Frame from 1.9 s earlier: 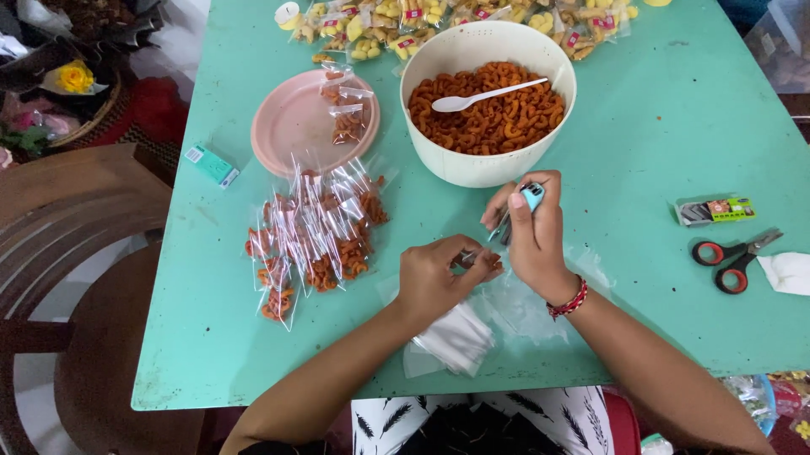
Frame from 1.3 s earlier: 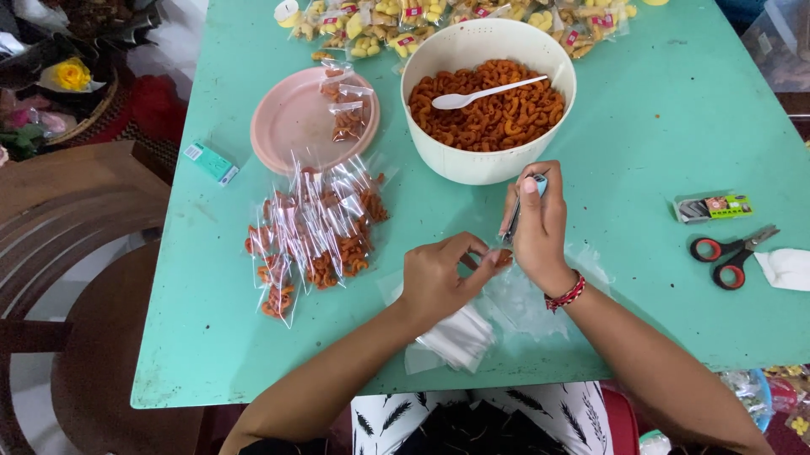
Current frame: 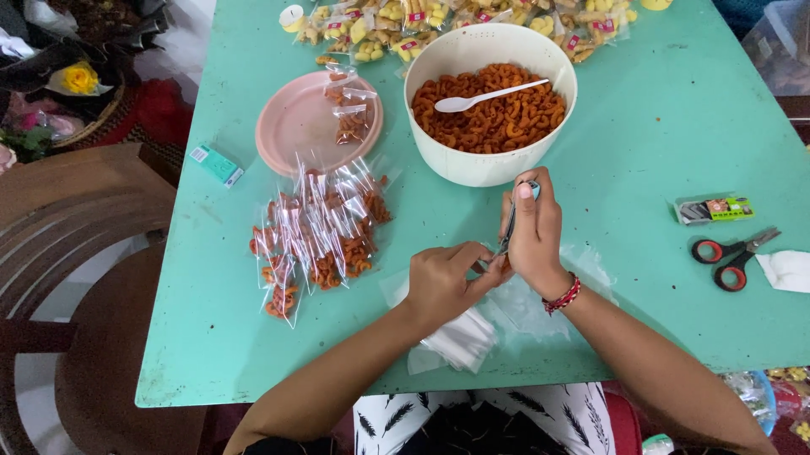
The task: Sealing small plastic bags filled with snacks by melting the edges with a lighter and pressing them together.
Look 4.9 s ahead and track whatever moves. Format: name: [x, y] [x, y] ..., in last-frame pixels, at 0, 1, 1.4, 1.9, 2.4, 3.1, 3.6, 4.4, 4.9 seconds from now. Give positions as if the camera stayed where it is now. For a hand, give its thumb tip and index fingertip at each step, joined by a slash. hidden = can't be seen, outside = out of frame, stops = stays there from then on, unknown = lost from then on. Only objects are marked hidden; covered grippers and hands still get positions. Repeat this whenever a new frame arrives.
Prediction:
light blue stapler: [518, 212] [518, 215] [524, 216] [525, 205] [489, 244] [480, 262] [490, 254] [499, 263] [495, 265]
small clear bag of orange snacks: [491, 264] [489, 266] [492, 267] [468, 233] [462, 251] [455, 263] [464, 255] [335, 122] [345, 129]
left hand: [499, 261]/[485, 263] [503, 265]/[490, 267] [503, 265]/[494, 262] [441, 227]/[452, 230] [434, 229]/[446, 250] [448, 239]/[450, 262] [453, 236]/[455, 249] [312, 122]/[309, 116] [339, 134]/[326, 125]
right hand: [532, 184]/[511, 197] [531, 190]/[511, 207] [536, 192]/[516, 210] [490, 193]/[499, 193] [463, 238]/[485, 253] [456, 253]/[479, 270] [461, 243]/[477, 255] [478, 252]/[491, 249] [480, 254]/[490, 252]

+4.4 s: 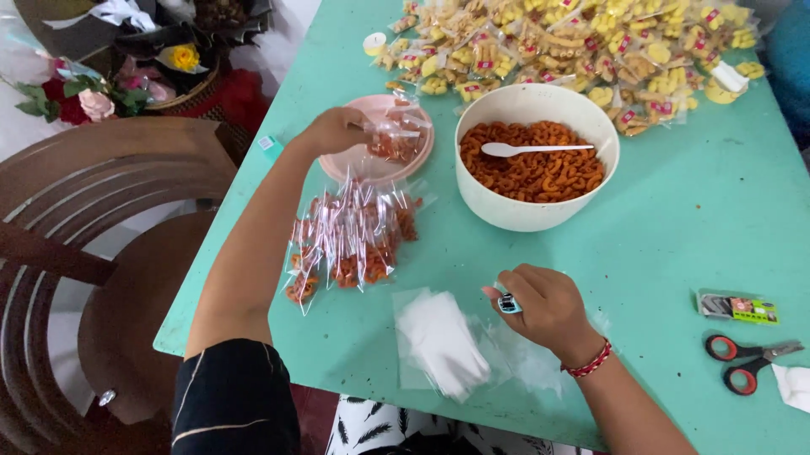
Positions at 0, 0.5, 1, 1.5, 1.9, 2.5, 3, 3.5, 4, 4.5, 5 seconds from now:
light blue stapler: [508, 302] [503, 303] [500, 301] [498, 306] [494, 304] [497, 305] [512, 300] [549, 275] [536, 263] stops
small clear bag of orange snacks: [301, 288] [301, 288] [301, 288] [301, 288] [301, 288] [285, 289] [459, 282] [485, 263] [482, 265] [475, 267] [476, 269]
left hand: [371, 137]/[370, 132] [392, 153]/[382, 142] [396, 158]/[387, 134] [361, 166]/[353, 166] [300, 278]/[284, 268] [300, 302]/[266, 278] [475, 307]/[446, 259] [497, 275]/[475, 225] [488, 277]/[479, 259] stops
right hand: [490, 287]/[503, 288] [492, 289]/[502, 291] [490, 286]/[499, 289] [485, 293]/[495, 292] [479, 290]/[490, 293] [479, 292]/[493, 293] [463, 302]/[478, 281] [510, 254]/[512, 253] [500, 248]/[498, 250] [489, 254]/[492, 250] [494, 254]/[493, 253]

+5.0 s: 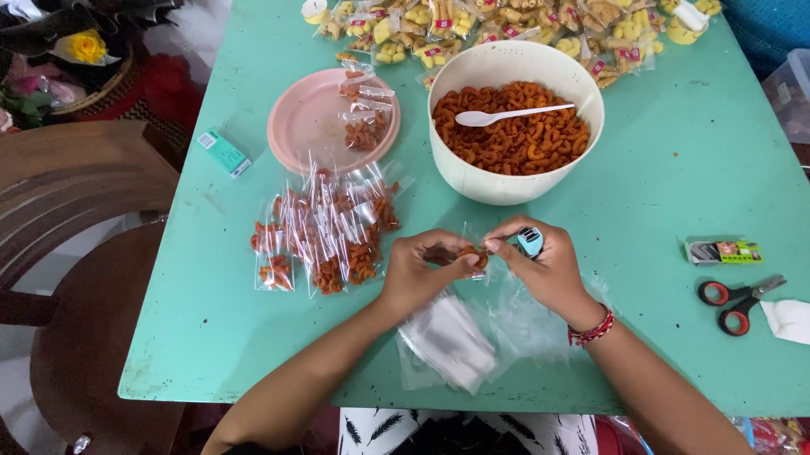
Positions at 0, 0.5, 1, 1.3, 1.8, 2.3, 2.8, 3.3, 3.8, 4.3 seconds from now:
small clear bag of orange snacks: [472, 257] [475, 263] [471, 273] [478, 277] [482, 277] [476, 269] [472, 272] [473, 278] [474, 281] [481, 273]
left hand: [485, 262]/[476, 250] [478, 256]/[472, 239] [479, 248]/[475, 246] [466, 242]/[475, 229] [469, 248]/[477, 237] [470, 246]/[471, 233] [470, 242]/[470, 244] [474, 248]/[476, 249] [454, 235]/[469, 242] [465, 244]/[472, 237]

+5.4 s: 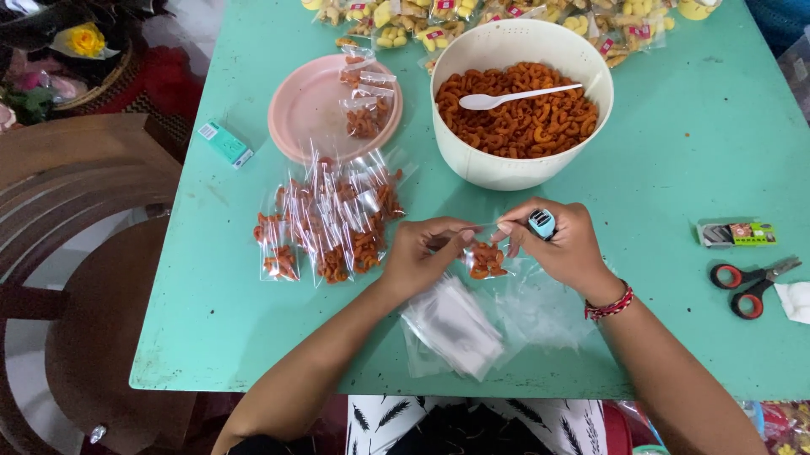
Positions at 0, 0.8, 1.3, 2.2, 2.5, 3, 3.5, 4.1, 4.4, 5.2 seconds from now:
light blue stapler: [542, 224] [543, 220] [554, 220] [540, 224] [537, 225] [538, 220] [518, 235] [528, 228] [539, 224] [646, 197]
small clear bag of orange snacks: [486, 258] [486, 256] [496, 264] [481, 247] [480, 249] [485, 248] [476, 257] [474, 257] [481, 253] [474, 237]
left hand: [469, 234]/[478, 229] [466, 230]/[476, 215] [467, 244]/[481, 226] [472, 239]/[472, 217] [473, 235]/[473, 232] [475, 232]/[476, 224] [474, 236]/[476, 230] [476, 234]/[472, 233] [478, 235]/[479, 227] [454, 223]/[455, 216]
right hand: [499, 223]/[498, 224] [503, 227]/[495, 218] [509, 232]/[505, 223] [493, 232]/[492, 219] [491, 234]/[491, 219] [497, 226]/[493, 221] [486, 235]/[480, 225] [489, 235]/[493, 232] [499, 227]/[500, 223] [708, 160]/[653, 170]

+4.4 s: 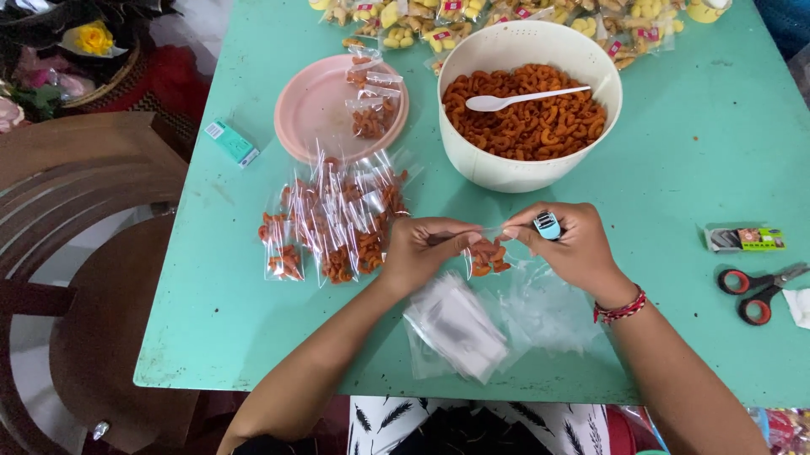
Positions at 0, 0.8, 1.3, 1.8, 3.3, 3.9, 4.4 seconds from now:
light blue stapler: [547, 226] [656, 201] [630, 180] [603, 174] [510, 223] [505, 226] [504, 231]
small clear bag of orange snacks: [487, 255] [481, 239] [479, 235] [484, 243] [491, 261] [480, 260] [489, 270]
left hand: [485, 237]/[486, 229] [461, 224]/[462, 217] [459, 221]/[459, 214] [472, 234]/[471, 223] [479, 241]/[476, 237] [506, 264]/[491, 257] [508, 271]/[490, 267]
right hand: [506, 230]/[507, 225] [719, 164]/[663, 173] [643, 177]/[613, 174] [571, 192]/[593, 158] [499, 250]/[503, 217] [493, 256]/[496, 225] [493, 256]/[494, 228]

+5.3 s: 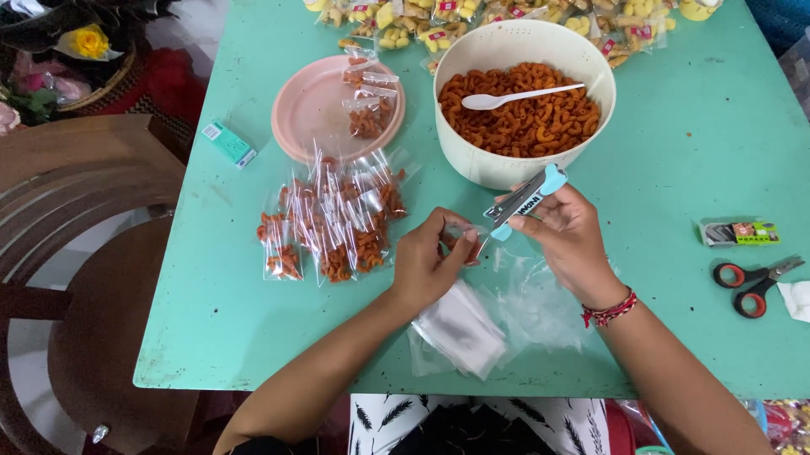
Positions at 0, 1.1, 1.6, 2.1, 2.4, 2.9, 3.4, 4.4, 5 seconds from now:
light blue stapler: [524, 201] [506, 223] [505, 225] [513, 235] [514, 236] [521, 229] [559, 233] [502, 259] [504, 295]
small clear bag of orange snacks: [464, 244] [466, 255] [464, 259] [469, 268] [470, 268] [473, 265] [475, 255] [468, 262] [472, 280]
left hand: [478, 236]/[473, 231] [496, 261]/[484, 251] [501, 267]/[475, 275] [503, 285]/[483, 290] [504, 285]/[481, 291] [508, 274]/[489, 276] [461, 224]/[470, 250] [467, 234]/[460, 256] [466, 251]/[458, 277]
right hand: [507, 222]/[518, 187] [494, 248]/[497, 218] [492, 254]/[495, 242] [495, 255]/[497, 271] [498, 255]/[501, 272] [497, 249]/[509, 271] [532, 228]/[502, 220] [478, 253]/[485, 271] [474, 277]/[493, 299]

